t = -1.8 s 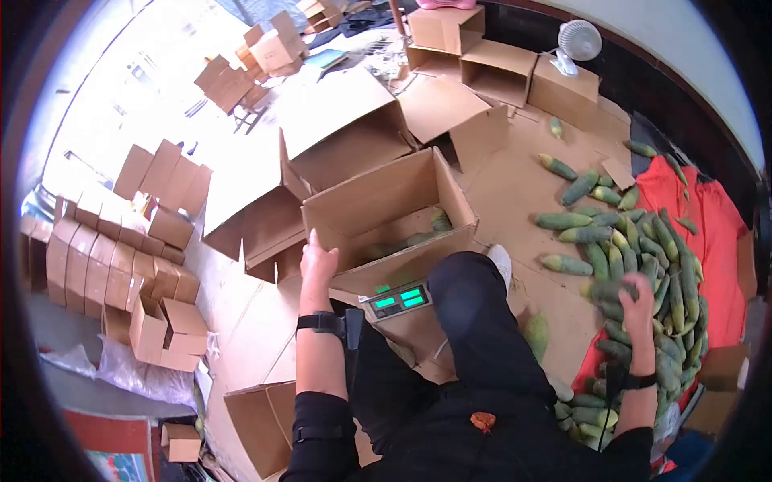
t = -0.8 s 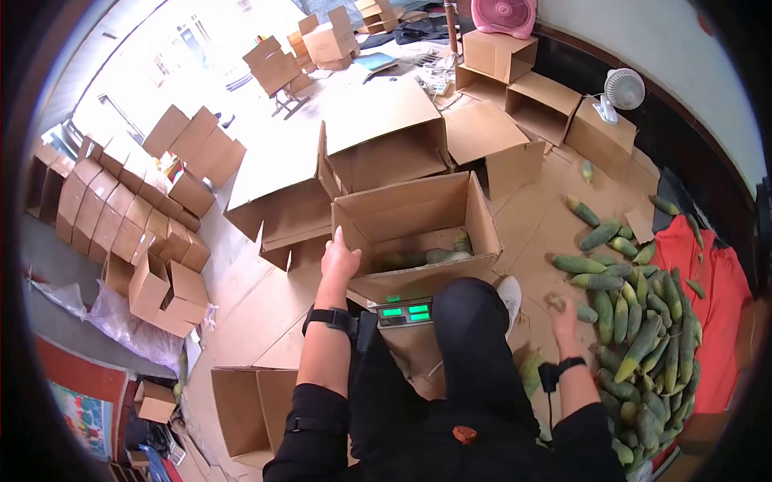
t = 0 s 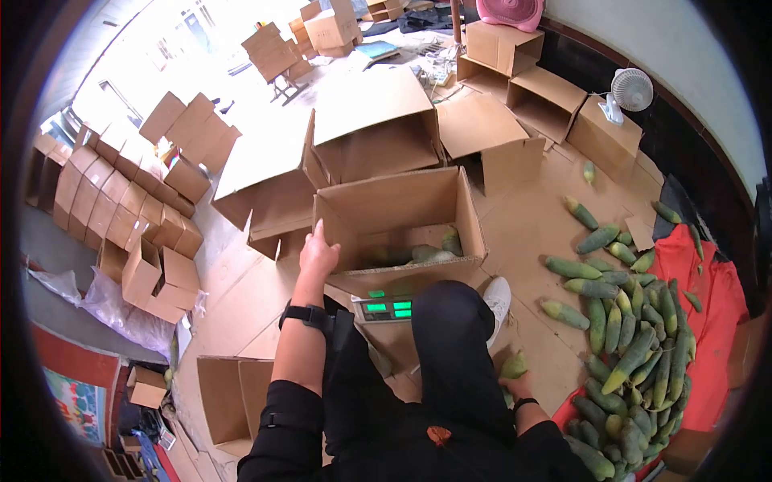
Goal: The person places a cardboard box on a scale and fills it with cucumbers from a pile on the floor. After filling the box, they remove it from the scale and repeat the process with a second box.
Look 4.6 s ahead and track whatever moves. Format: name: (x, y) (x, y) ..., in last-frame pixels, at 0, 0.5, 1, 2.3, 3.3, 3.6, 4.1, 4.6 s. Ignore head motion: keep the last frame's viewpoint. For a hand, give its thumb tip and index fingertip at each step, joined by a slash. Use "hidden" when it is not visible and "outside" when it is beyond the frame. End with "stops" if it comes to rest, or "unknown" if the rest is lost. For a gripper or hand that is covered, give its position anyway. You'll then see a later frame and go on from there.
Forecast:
plump yellow-green cucumber: (513, 374) (549, 323) (385, 206) (399, 231) stops
long green cucumber: hidden hidden (599, 457) (599, 457) (599, 457) (599, 457) (591, 445) (604, 407)
left hand: (337, 248)/(318, 220) (337, 247)/(318, 220) (338, 247)/(323, 219) (340, 248)/(325, 223) (357, 255)/(344, 230) (341, 248)/(329, 227) (340, 252)/(326, 228) (332, 243)/(319, 218)
right hand: (500, 381)/(519, 372) (539, 334)/(566, 308) (421, 235)/(414, 186) (557, 446)/(554, 448) (582, 441)/(578, 444) (588, 445)/(580, 449) (591, 438)/(582, 445) (594, 404)/(606, 404)

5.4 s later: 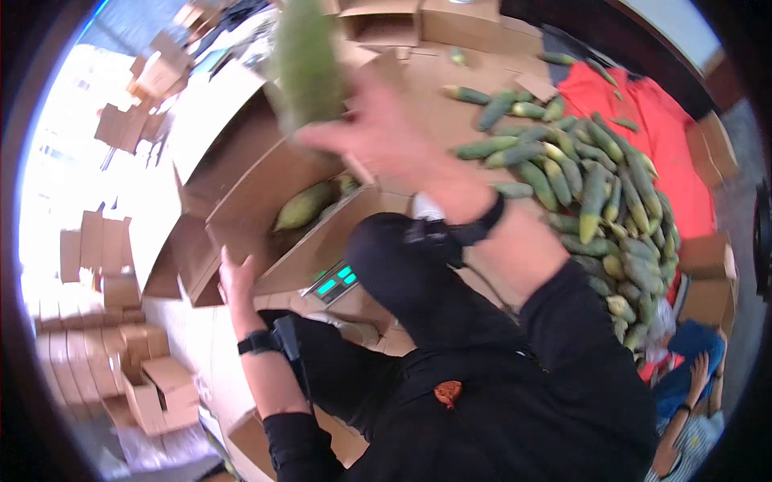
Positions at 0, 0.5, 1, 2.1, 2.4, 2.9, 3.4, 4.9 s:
long green cucumber: (308, 60) (286, 215) (310, 216) stops
green cucumber with pale tip: (509, 190) (509, 190) (509, 190) (509, 190) (509, 190) (509, 190) (509, 190) (515, 220)
left hand: (248, 259)/(223, 245) (246, 260)/(225, 245) (247, 260)/(224, 247) (237, 256)/(219, 248) (239, 256)/(221, 247) (231, 257)/(208, 254) (230, 256)/(206, 254) (240, 255)/(214, 247)
right hand: (307, 140)/(311, 87) (293, 226)/(280, 199) (458, 206)/(455, 197) (502, 282)/(501, 280) (501, 283)/(501, 280) (501, 284)/(500, 281) (499, 284)/(498, 281) (500, 221)/(493, 212)

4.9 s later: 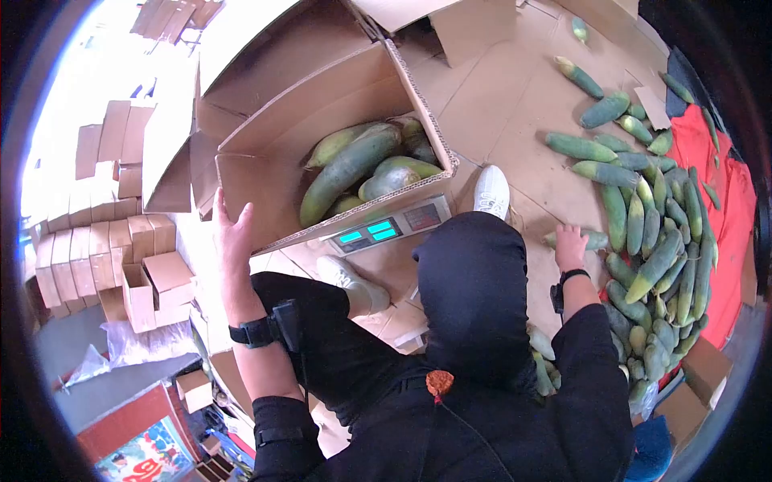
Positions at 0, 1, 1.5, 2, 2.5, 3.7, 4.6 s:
open cardboard box: (259, 392) (259, 392) (259, 392) (259, 392) (259, 392) (259, 392) (251, 362)
green cucumber with pale tip: (577, 240) (604, 146) (355, 90) (334, 135) stops
left hand: (249, 206)/(219, 188) (247, 215)/(214, 192) (247, 213)/(217, 194) (244, 206)/(219, 191) (241, 206)/(215, 192) (225, 333)/(206, 331) (249, 394)/(247, 390)
right hand: (564, 242)/(561, 228) (604, 206)/(636, 150) (276, 160)/(260, 111) (347, 208)/(344, 179) (388, 176)/(388, 150) (377, 167)/(373, 147) (380, 186)/(374, 161)

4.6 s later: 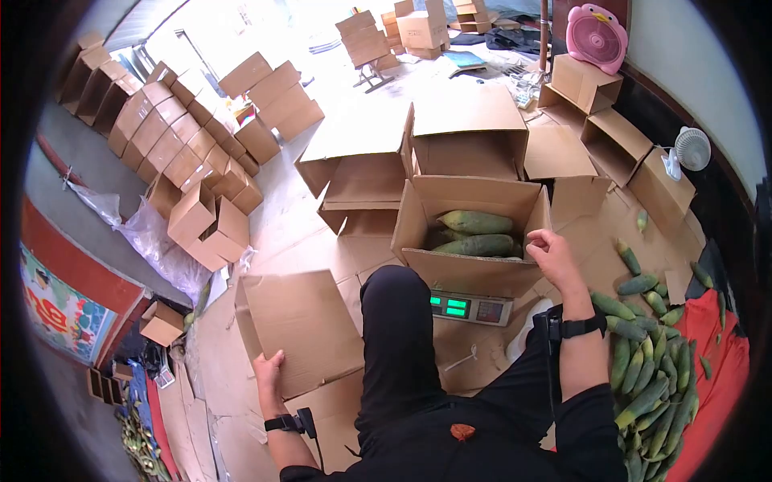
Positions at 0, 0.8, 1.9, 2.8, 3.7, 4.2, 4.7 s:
open cardboard box: (470, 235) (470, 235) (470, 235) (470, 235) (290, 322) (290, 394) (296, 391)
open cardboard box: (302, 331) (348, 61) (408, 98) stops
left hand: (281, 352)/(279, 348) (355, 127)/(359, 115) (405, 163)/(399, 150) (401, 219)/(391, 225) (243, 346)/(238, 352) (255, 417)/(250, 421) (249, 383)/(238, 379)
right hand: (530, 248)/(530, 237) (535, 249)/(535, 238) (537, 240)/(538, 229) (538, 229)/(553, 231) (337, 300)/(342, 300) (320, 370)/(329, 369) (382, 247)/(390, 254)

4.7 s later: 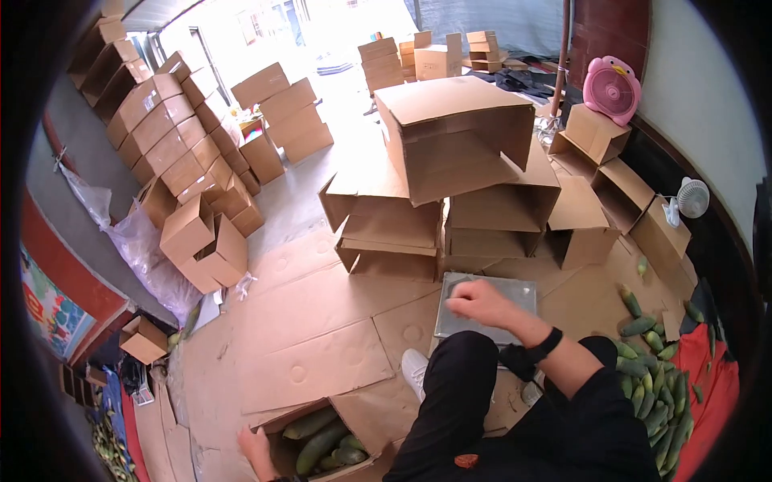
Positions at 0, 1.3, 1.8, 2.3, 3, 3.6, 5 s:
open cardboard box: (316, 442) hidden hidden (366, 440) (366, 440) hidden hidden
open cardboard box: (454, 136) (449, 140) (456, 172) (509, 240) (501, 279) stops
left hand: (261, 432)/(248, 427) (415, 156)/(410, 162) (405, 159)/(399, 167) (454, 206)/(449, 212) (459, 268)/(453, 271) (466, 276)/(447, 259) (450, 294)/(443, 270)
right hand: (451, 306)/(456, 313) (531, 324)/(533, 316) (543, 311)/(543, 299) (583, 330)/(585, 308) (569, 331)/(572, 324) (568, 331)/(571, 325) outside

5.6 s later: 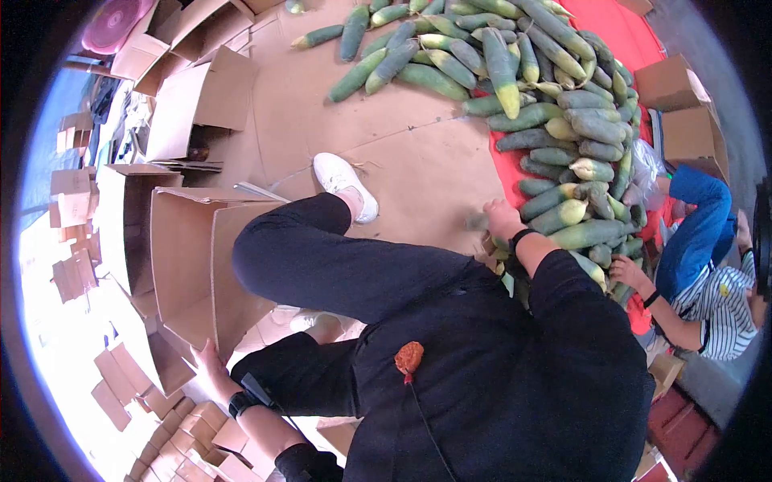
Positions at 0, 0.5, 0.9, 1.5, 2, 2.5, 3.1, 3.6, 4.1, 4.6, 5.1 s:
gray-green cucumber: (485, 221) (487, 221) (420, 217) (155, 215) (205, 253) hidden hidden hidden hidden hidden hidden
green cucumber with yellow tip: hidden hidden hidden hidden hidden hidden hidden (471, 221) (198, 212) (199, 305) (201, 284)
right hand: (494, 220)/(490, 211) (468, 235)/(464, 232) (476, 205)/(468, 192) (171, 211)/(151, 185) (202, 250)/(196, 247) (406, 177)/(399, 164) (493, 238)/(497, 231) (472, 231)/(473, 219) (229, 220)/(189, 192) (210, 294)/(197, 292) (203, 228)/(195, 228)

